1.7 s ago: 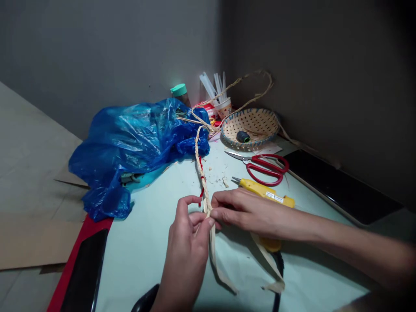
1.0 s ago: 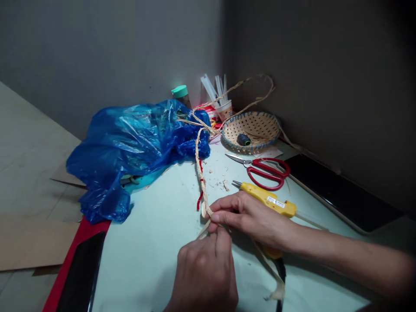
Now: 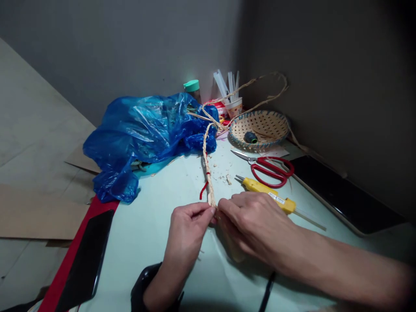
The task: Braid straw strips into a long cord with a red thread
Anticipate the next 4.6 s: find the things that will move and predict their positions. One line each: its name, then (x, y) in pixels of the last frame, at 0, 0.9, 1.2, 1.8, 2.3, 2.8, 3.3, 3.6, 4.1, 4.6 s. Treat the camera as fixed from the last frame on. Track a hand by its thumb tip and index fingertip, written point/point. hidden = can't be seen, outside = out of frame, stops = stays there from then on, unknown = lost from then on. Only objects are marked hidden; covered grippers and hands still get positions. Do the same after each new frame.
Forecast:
left hand: (216, 207)/(220, 219) (214, 204)/(219, 202) (213, 208)/(216, 205) (215, 221)/(220, 214) (213, 205)/(210, 208) (214, 208)/(206, 201) (211, 205)/(211, 201) (218, 206)/(213, 208) (217, 209)/(216, 215) (217, 209)/(215, 209)
right hand: (228, 218)/(228, 221) (210, 204)/(214, 218) (214, 203)/(216, 219) (219, 205)/(229, 220) (215, 204)/(213, 217) (215, 204)/(216, 215) (214, 203)/(214, 210) (219, 213)/(222, 217) (228, 237)/(219, 231) (214, 212)/(217, 216)

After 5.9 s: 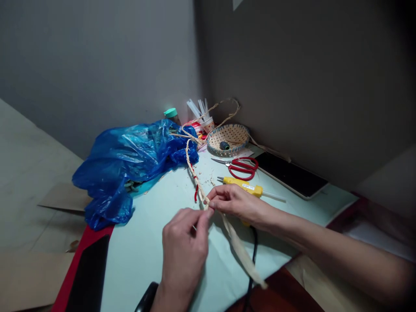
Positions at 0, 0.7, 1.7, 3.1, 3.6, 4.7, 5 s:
left hand: (212, 216)/(216, 223) (207, 212)/(203, 222) (207, 209)/(208, 216) (207, 207)/(202, 199) (208, 207)/(208, 211) (200, 201)/(196, 190) (203, 203)/(201, 195)
right hand: (209, 204)/(208, 208) (217, 214)/(219, 219) (202, 207)/(201, 210) (207, 211)/(200, 217) (208, 220)/(198, 198) (199, 201)/(196, 206) (200, 201)/(205, 207)

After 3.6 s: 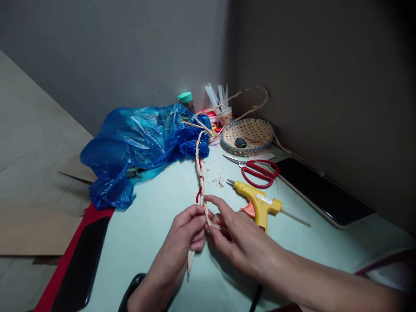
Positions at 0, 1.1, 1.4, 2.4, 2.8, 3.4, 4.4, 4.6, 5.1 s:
braided straw cord with red thread: (202, 181) (198, 175) (202, 176) (203, 176) (201, 174) (193, 171) stops
red-handled scissors: (252, 169) (252, 169) (252, 169) (252, 169) (241, 165) (253, 158) (226, 207) stops
left hand: (212, 215)/(212, 218) (203, 206)/(200, 190) (207, 208)/(206, 195) (209, 212)/(209, 213) (199, 199)/(202, 209) (188, 194)/(195, 201) (196, 201)/(199, 211) (197, 202)/(197, 224) (198, 202)/(197, 223)
right hand: (210, 229)/(202, 201) (202, 206)/(198, 212) (204, 206)/(209, 213) (212, 210)/(211, 213) (239, 174)/(243, 175) (258, 168)/(260, 164) (223, 207)/(212, 192) (221, 205)/(208, 190) (224, 201)/(214, 198)

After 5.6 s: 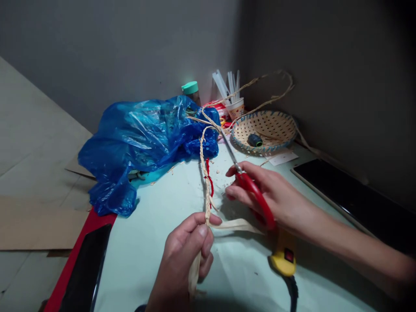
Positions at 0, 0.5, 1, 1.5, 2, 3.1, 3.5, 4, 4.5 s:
braided straw cord with red thread: (207, 182) (203, 183) (208, 180) (211, 172) (205, 179) (198, 178) (201, 179) (201, 182) (202, 182)
red-handled scissors: (246, 183) (220, 192) (227, 181) (222, 194) (230, 186) (232, 199) (226, 201) (225, 204) (251, 168)
left hand: (209, 221)/(216, 221) (206, 214)/(211, 231) (210, 217)/(215, 223) (210, 211)/(209, 195) (200, 206)/(205, 198) (191, 206)/(199, 194) (197, 208)/(202, 205) (199, 210)/(201, 217) (198, 210)/(204, 200)
right hand: (229, 190)/(230, 182) (210, 207)/(213, 190) (222, 188)/(215, 178) (222, 201)/(209, 191) (231, 192)/(223, 182) (234, 203)/(233, 196) (230, 203)/(228, 199) (227, 200)/(226, 202) (253, 170)/(256, 170)

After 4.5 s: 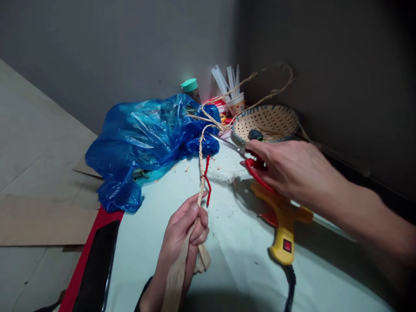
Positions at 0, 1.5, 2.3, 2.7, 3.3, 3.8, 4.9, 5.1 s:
braided straw cord with red thread: (202, 179) (216, 183) stops
red-handled scissors: (251, 163) (283, 143) (384, 186) hidden (352, 146) (273, 155) (265, 159) (261, 159)
left hand: (200, 205)/(206, 195) (238, 229)/(231, 206) (305, 189)/(295, 202) (298, 208)/(289, 217) (248, 165)/(241, 165) (239, 164)/(243, 168) (199, 149)/(205, 149) (204, 161)/(207, 159)
right hand: (253, 165)/(256, 165) (257, 159)/(252, 147) (316, 201)/(286, 171) (349, 212)/(302, 170) (325, 156)/(315, 144) (266, 166)/(268, 159) (272, 163)/(267, 161) (269, 159)/(260, 156)

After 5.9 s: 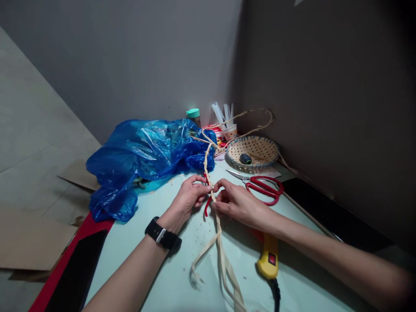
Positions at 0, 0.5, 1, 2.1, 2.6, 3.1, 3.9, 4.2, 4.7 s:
braided straw cord with red thread: (212, 192) (216, 188) (212, 186) (206, 183) (206, 174) (206, 177) (210, 178) (211, 181) (205, 179)
left hand: (216, 187)/(208, 182) (221, 213)/(222, 213) (223, 220)/(222, 220) (211, 199)/(205, 178) (211, 175)/(210, 177) (210, 174)/(212, 180) (210, 175)/(213, 180) (212, 186)/(216, 188) (214, 193)/(209, 188)
right hand: (214, 204)/(213, 196) (215, 193)/(218, 188) (217, 198)/(217, 196) (198, 175)/(206, 177) (203, 169)/(203, 172) (204, 167)/(205, 166) (210, 155)/(213, 154) (210, 154)/(211, 153) (188, 130)/(188, 133)

